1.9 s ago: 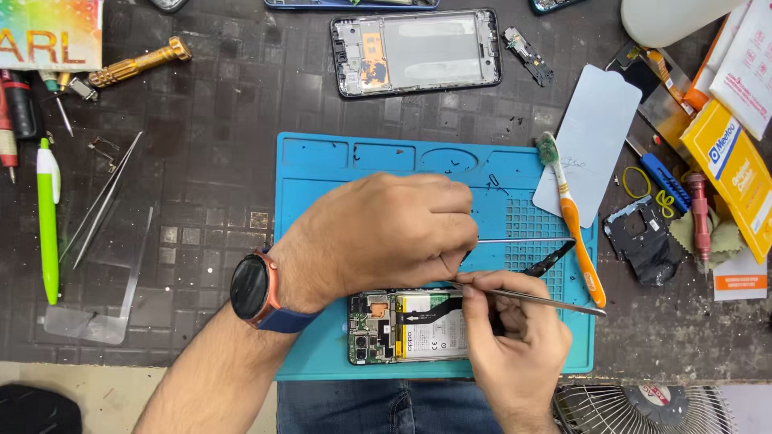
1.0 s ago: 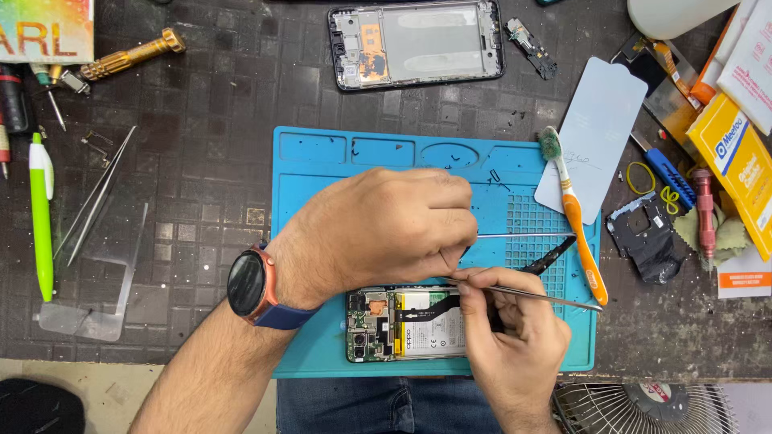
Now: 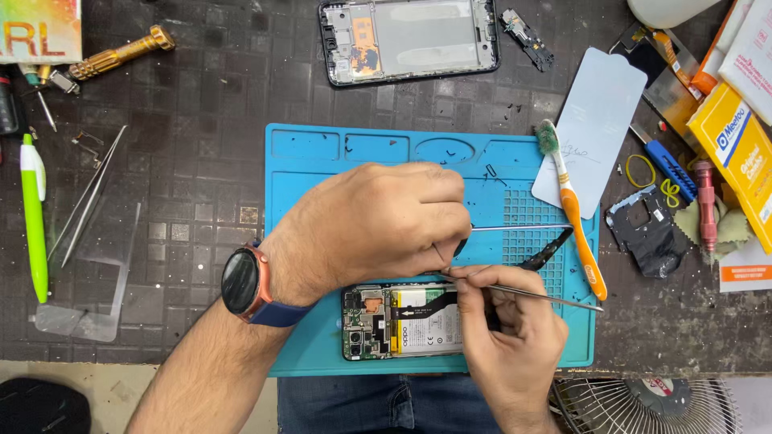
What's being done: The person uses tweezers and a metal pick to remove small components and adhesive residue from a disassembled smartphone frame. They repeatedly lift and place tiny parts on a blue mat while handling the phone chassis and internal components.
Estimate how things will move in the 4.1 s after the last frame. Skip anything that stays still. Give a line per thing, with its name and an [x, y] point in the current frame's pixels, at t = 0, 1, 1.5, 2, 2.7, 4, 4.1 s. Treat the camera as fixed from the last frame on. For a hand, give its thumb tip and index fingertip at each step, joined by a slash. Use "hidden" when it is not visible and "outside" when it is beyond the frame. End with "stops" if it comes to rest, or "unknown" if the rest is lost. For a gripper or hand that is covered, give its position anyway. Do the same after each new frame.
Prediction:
black and blue phone frame: [461, 248] [369, 135] [360, 133] [364, 139] [365, 138] [347, 119] [344, 119]
metal tweezers: [525, 293] [577, 299] [517, 221] [478, 219] [470, 244] [437, 180] [433, 178]
left hand: [456, 244]/[438, 233] [329, 111]/[319, 98] [329, 113]/[319, 95] [340, 114]/[330, 100] [340, 118]/[331, 100] [306, 92]/[299, 84] [306, 92]/[299, 83]
right hand: [463, 283]/[479, 275] [516, 281]/[534, 269] [467, 237]/[475, 215] [440, 229]/[446, 212] [433, 240]/[436, 229] [405, 193]/[407, 180] [400, 189]/[402, 177]

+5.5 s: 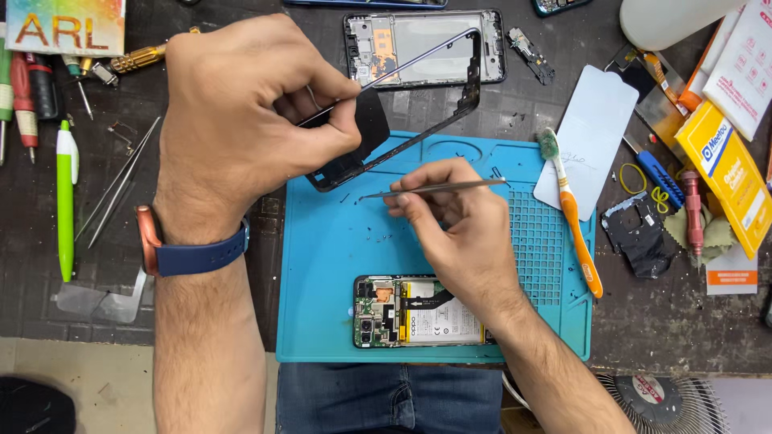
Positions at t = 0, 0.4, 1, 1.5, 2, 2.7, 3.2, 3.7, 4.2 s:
black and blue phone frame: [376, 119] [376, 121] [383, 131] [445, 196] [448, 196] [465, 217] stops
metal tweezers: [437, 188] [429, 195] [454, 205] [602, 282] [599, 279] [516, 262] [499, 253] [501, 249] [517, 245]
left hand: [342, 98]/[339, 90] [343, 101]/[339, 90] [353, 113]/[349, 98] [434, 187]/[431, 177] [433, 186]/[433, 177] [456, 211]/[447, 204] stops
right hand: [406, 198]/[411, 187] [402, 204]/[404, 192] [433, 211]/[436, 201] [555, 264]/[565, 253] [551, 265]/[565, 261] [469, 258]/[479, 247] [468, 250]/[471, 238] [467, 247]/[472, 237] [486, 241]/[487, 238]

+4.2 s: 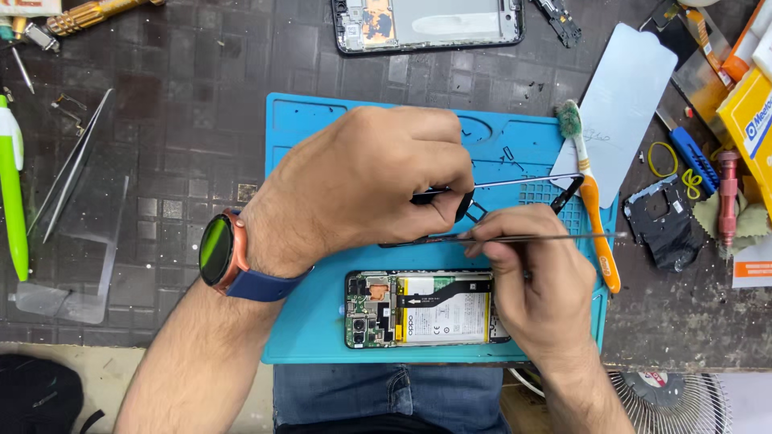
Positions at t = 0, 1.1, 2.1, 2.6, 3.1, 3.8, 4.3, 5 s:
metal tweezers: [525, 237] [524, 223] [528, 225] [533, 247] [523, 245] [454, 276] [451, 263] [455, 259]
left hand: [451, 198]/[443, 193] [455, 198]/[446, 190] [451, 199]/[441, 192] [451, 198]/[445, 190] [450, 199]/[441, 192] [449, 186]/[447, 172] [443, 182]/[446, 168] [442, 181]/[443, 167]
right hand: [489, 231]/[490, 229] [490, 227]/[492, 226] [491, 228]/[490, 226] [481, 234]/[486, 231] [474, 234]/[476, 234] [462, 266]/[445, 250] [470, 255]/[445, 238] [469, 256]/[450, 241]

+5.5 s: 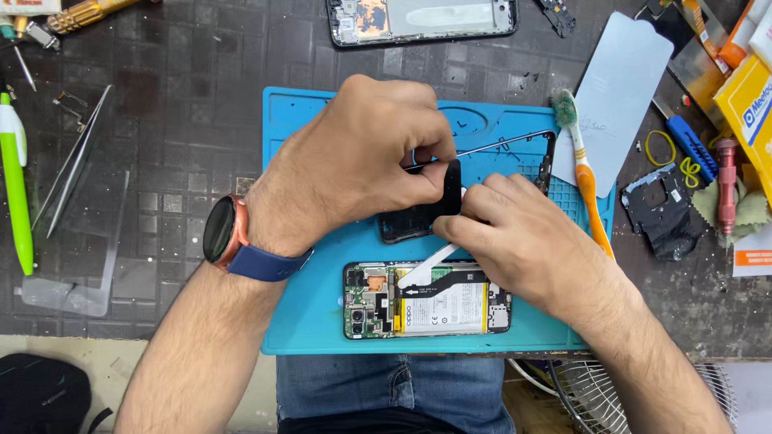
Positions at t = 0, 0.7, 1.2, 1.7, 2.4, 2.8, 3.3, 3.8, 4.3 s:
metal tweezers: [445, 252] [454, 236] [452, 236] [510, 242] [502, 252] [608, 302] [544, 299] [569, 295] [535, 286]
right hand: [465, 243]/[440, 229] [460, 244]/[456, 223] [461, 243]/[464, 221] [491, 237]/[502, 227] [513, 253]/[483, 230] [550, 253]/[564, 238] [493, 286]/[503, 265] [497, 281]/[532, 259] [477, 286]/[490, 261]

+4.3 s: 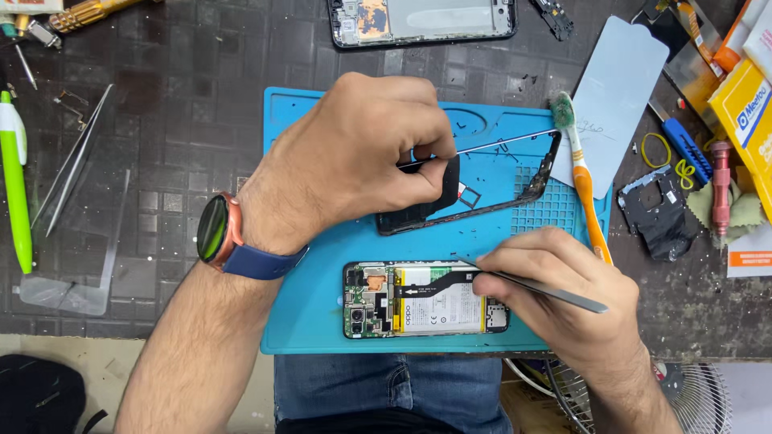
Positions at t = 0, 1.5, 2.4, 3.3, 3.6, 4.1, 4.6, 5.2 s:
metal tweezers: [533, 285] [515, 270] [512, 283] [501, 291] [531, 278] [535, 239] stops
right hand: [476, 285]/[489, 260] [478, 278]/[475, 261] [464, 257]/[479, 243] [457, 271]/[467, 248] [471, 256]/[490, 238] [483, 232]/[490, 222] stops

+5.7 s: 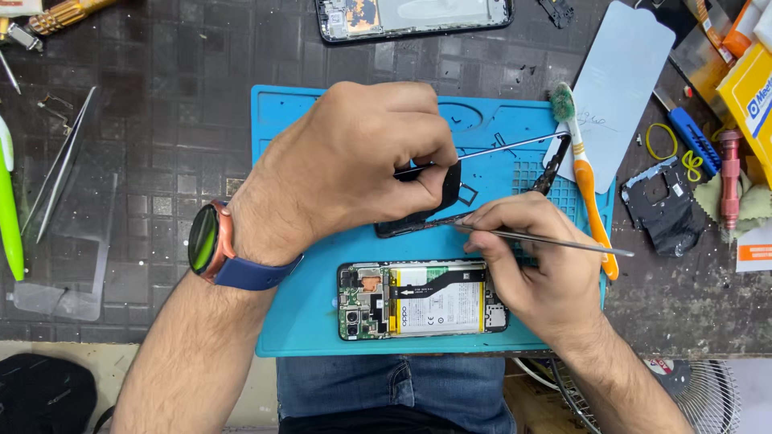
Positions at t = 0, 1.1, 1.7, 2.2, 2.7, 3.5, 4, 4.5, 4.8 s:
black and blue phone frame: [451, 184] [441, 172] [460, 184] stops
metal tweezers: [534, 239] [573, 217] [554, 208] [548, 209] [543, 210] [550, 220] [545, 222] [546, 220] [551, 217]
left hand: [441, 176]/[434, 164] [425, 147]/[423, 135] [444, 180]/[438, 172] stops
right hand: [475, 230]/[487, 222] [517, 217]/[544, 198] [504, 216]/[529, 198] [495, 217]/[519, 200] [493, 218]/[516, 200] [499, 224]/[513, 209] [493, 226]/[509, 212] [492, 227]/[509, 210] [495, 222]/[515, 207]

